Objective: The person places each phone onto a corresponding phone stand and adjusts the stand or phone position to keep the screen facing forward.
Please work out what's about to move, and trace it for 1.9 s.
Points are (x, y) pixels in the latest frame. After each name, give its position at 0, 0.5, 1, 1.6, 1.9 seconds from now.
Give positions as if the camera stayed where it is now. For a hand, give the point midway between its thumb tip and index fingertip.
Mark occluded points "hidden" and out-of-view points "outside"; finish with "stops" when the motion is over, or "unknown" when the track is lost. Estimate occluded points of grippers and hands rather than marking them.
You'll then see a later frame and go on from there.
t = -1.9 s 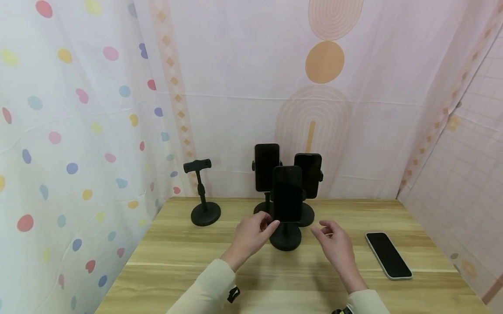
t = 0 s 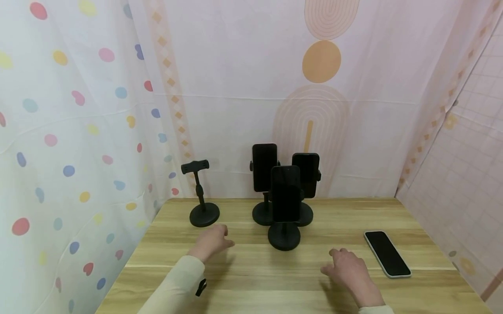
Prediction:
left hand: (219, 239) (206, 231) (197, 223) (190, 206) (188, 197)

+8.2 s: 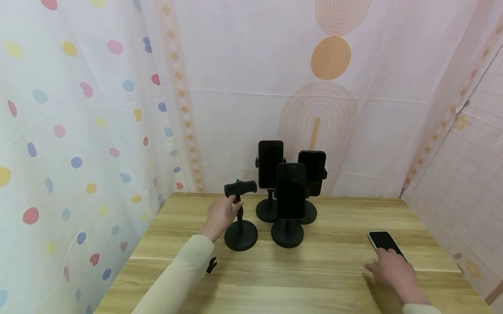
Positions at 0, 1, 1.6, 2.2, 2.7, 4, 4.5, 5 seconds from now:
phone in pale blue case: (390, 251) (390, 251) (389, 253) (389, 253) (389, 254) (387, 255) (385, 255) (371, 249)
right hand: (358, 256) (373, 260) (374, 263) unknown

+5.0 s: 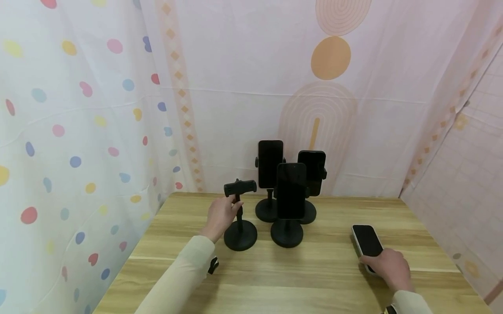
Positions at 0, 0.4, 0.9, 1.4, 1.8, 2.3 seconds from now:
phone in pale blue case: (370, 249) (360, 246) (351, 243) (345, 235) (344, 227) hidden
right hand: (355, 261) (346, 258) (338, 256) (331, 247) (330, 239) unknown

